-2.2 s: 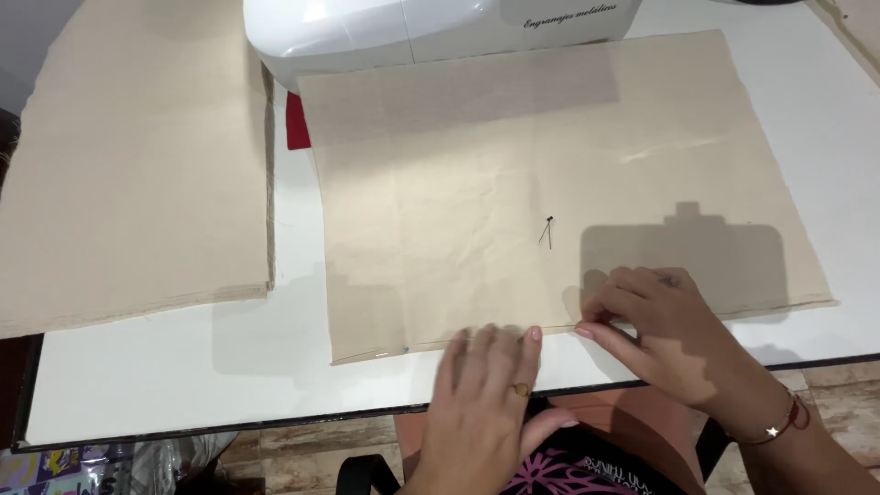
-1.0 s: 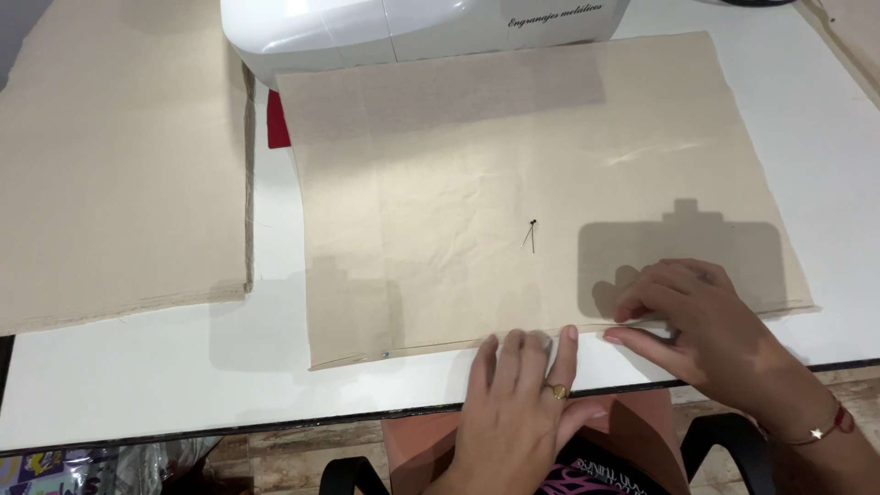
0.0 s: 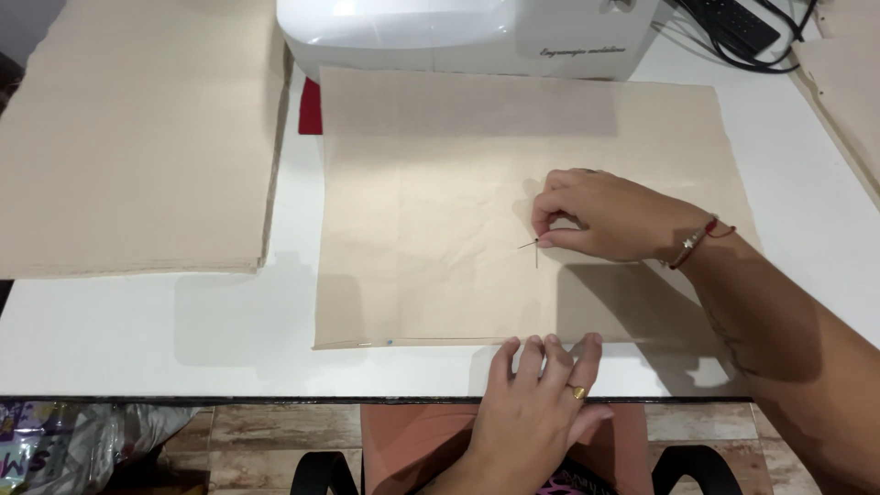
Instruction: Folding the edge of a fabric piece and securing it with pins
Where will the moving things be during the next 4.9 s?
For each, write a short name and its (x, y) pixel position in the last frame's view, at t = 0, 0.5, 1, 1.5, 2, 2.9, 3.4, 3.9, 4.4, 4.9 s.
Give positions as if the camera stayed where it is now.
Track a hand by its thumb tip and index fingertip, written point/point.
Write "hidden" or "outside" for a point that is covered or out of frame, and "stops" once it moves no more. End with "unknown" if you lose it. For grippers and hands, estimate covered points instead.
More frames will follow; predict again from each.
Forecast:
dark-headed sewing pin: (529, 243) (569, 213) (596, 334) (603, 332) (590, 334) (581, 332) (587, 333) (579, 333) (579, 331) (573, 326)
left hand: (612, 412)/(593, 336) (612, 415)/(587, 336) (617, 423)/(592, 338) (616, 421)/(597, 336) (587, 417)/(560, 345) (585, 417)/(565, 353) (586, 411)/(559, 368) (585, 405)/(556, 346) (584, 408)/(558, 363) (590, 420)/(558, 393)
right hand: (541, 242)/(551, 248) (582, 208)/(588, 213) (623, 342)/(611, 341) (614, 346)/(616, 342) (604, 335)/(599, 335) (596, 330)/(589, 326) (636, 336)/(598, 332) (616, 332)/(584, 326) (602, 333)/(590, 328) (591, 329)/(584, 328)

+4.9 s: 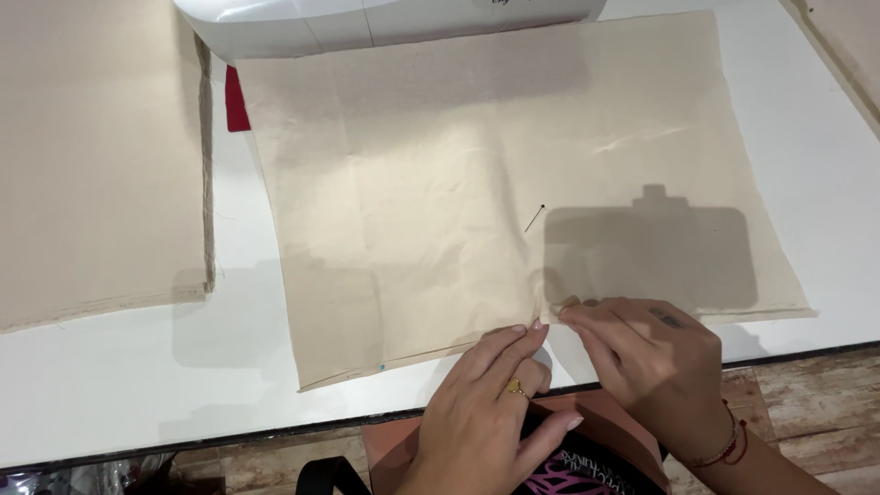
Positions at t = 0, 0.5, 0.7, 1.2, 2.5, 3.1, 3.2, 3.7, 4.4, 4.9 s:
beige fabric piece: (512, 186) (514, 188) (504, 188) (491, 187) (484, 187) (476, 192) (481, 191) (473, 194) (467, 195) (462, 200)
dark-headed sewing pin: (553, 318) (546, 321) (540, 332) stops
left hand: (582, 412)/(546, 386) (590, 418)/(544, 391) (557, 396)/(527, 359) (527, 379)/(503, 360) (662, 416)/(611, 327) (682, 426)/(639, 322) (693, 425)/(643, 322) (707, 416)/(671, 317) (721, 413)/(700, 314) (740, 410)/(724, 306)
right hand: (574, 312)/(566, 313) (563, 312)/(555, 315) (570, 334)/(570, 310) (578, 354)/(543, 327) (636, 321)/(647, 318) (664, 321)/(679, 320) (666, 323)/(688, 319) (688, 317)/(711, 309) (718, 328)/(743, 310) (731, 313)/(753, 312)

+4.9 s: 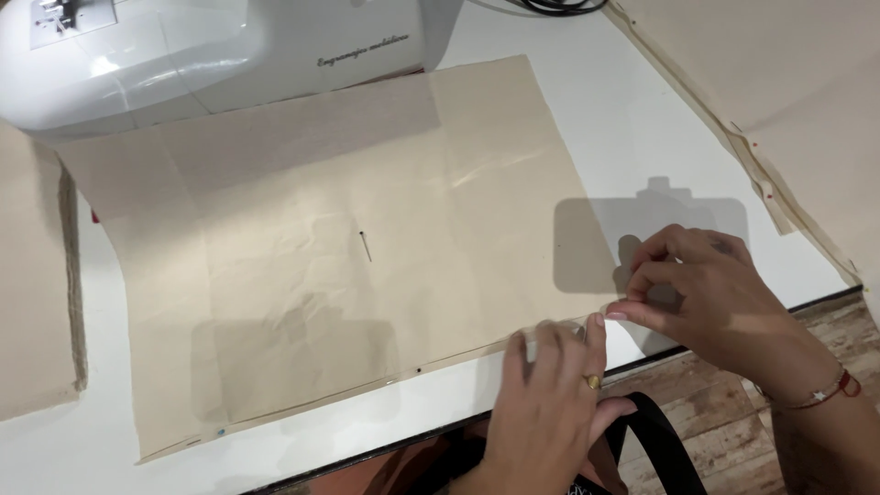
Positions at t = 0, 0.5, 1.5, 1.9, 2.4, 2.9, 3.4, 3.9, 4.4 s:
beige fabric piece: (346, 247) (347, 248) (377, 232) (343, 248) stops
dark-headed sewing pin: (366, 246) (366, 246) hidden hidden (636, 286) (608, 304) (607, 316) (599, 319) (587, 321)
left hand: (634, 412)/(596, 314) (642, 399)/(604, 308) (620, 366)/(616, 313) (608, 367)/(614, 310) (605, 364)/(617, 309) (629, 401)/(609, 327) (623, 411)/(601, 351) (623, 414)/(601, 358) (616, 410)/(573, 400)
right hand: (618, 316)/(641, 310) (628, 273)/(647, 253) (463, 209)/(472, 216) (673, 244)/(652, 234) (662, 313)/(649, 292) (642, 322)/(620, 304) (641, 321)/(618, 309) (656, 323)/(611, 314) (631, 311)/(600, 312)

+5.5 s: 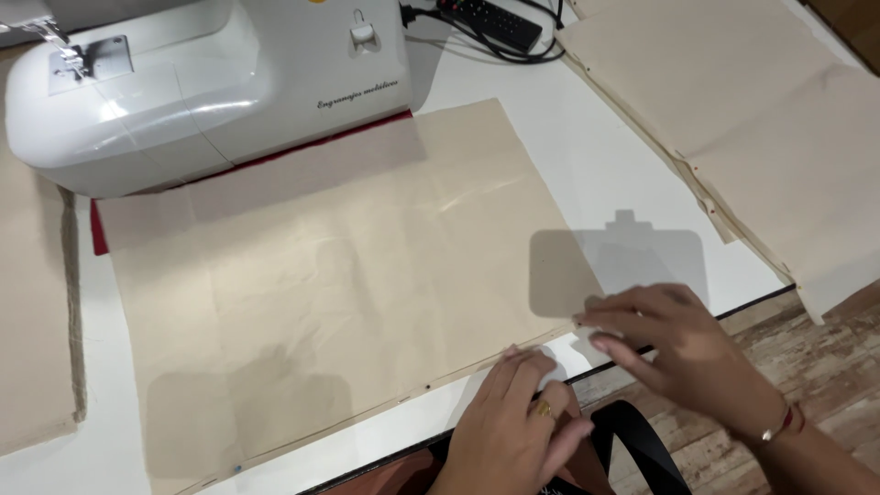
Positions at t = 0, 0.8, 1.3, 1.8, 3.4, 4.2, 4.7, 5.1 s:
beige fabric piece: (346, 282) (538, 205) (754, 129) hidden hidden hidden hidden hidden
beige fabric piece: (33, 302) (33, 302) (33, 302) (33, 302) outside (367, 273) (158, 357) (131, 372)
left hand: (592, 417)/(556, 409) (246, 410)/(227, 397) (50, 432)/(4, 398) (68, 422)/(36, 383) (203, 353)/(190, 373) (240, 404)/(232, 393) (230, 462)/(230, 422) (231, 469)/(223, 436)
right hand: (603, 345)/(584, 322) (669, 79)/(624, 57) unknown

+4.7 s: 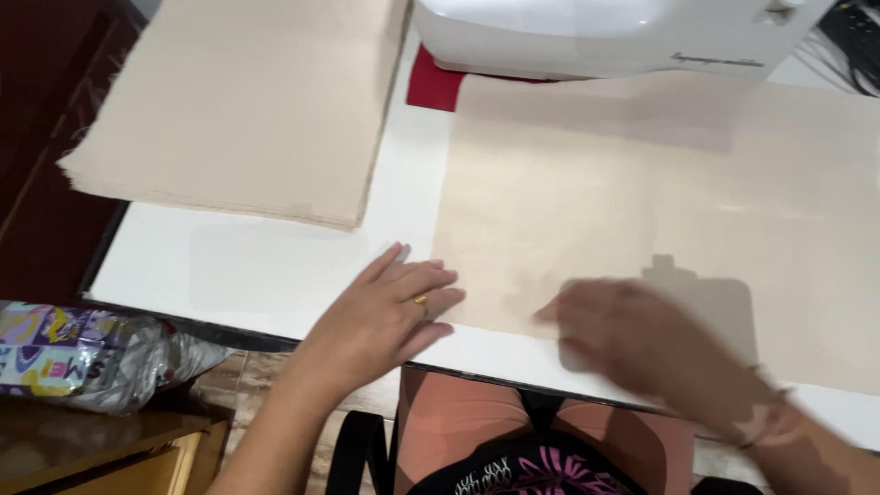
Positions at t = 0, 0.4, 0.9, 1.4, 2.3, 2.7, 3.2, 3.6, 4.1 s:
beige fabric piece: (660, 217) (643, 215) (642, 218) (640, 216) (635, 222) (632, 220) (635, 220) stops
left hand: (448, 329)/(459, 297) (451, 335)/(458, 304) (450, 313)/(435, 318) (449, 304)/(430, 311) (424, 317)/(428, 299) (474, 377)/(450, 321) (496, 403)/(470, 320) (510, 402)/(476, 323) (533, 419)/(505, 326)
right hand: (566, 343)/(543, 315) (504, 320)/(489, 315) (485, 330)/(493, 324) (480, 317)/(502, 324) (479, 320)/(506, 331) (479, 318)/(507, 329) (496, 328)/(515, 332) (515, 331)/(527, 332) (551, 342)/(554, 337)

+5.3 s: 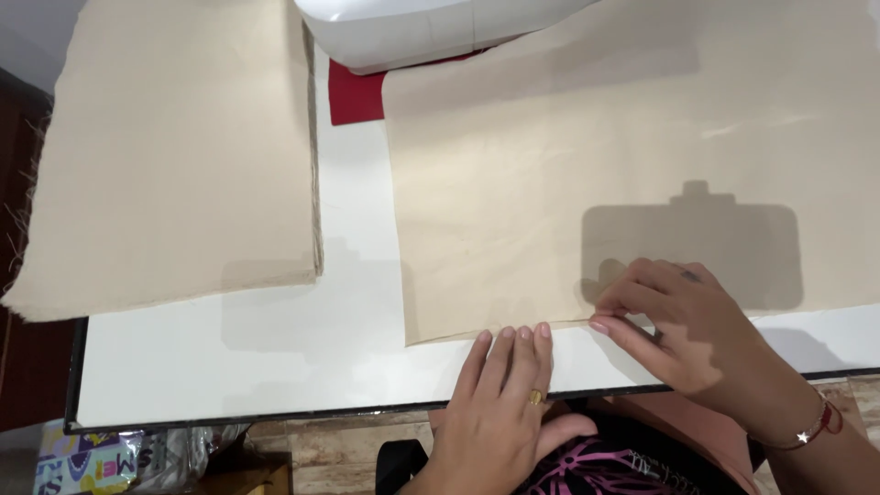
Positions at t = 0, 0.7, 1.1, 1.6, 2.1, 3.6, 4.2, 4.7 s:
left hand: (601, 422)/(545, 327) (632, 408)/(590, 319) (648, 412)/(609, 320) (668, 410)/(637, 319) (698, 423)/(656, 323) (789, 421)/(736, 316) (826, 412)/(762, 312) (843, 408)/(803, 308)
right hand: (603, 321)/(607, 318) (630, 317)/(655, 316) (664, 314)/(678, 321) (697, 319)/(700, 323) (682, 322)/(703, 323) (770, 316)/(776, 319) (812, 311)/(814, 313) (840, 312)/(845, 317)

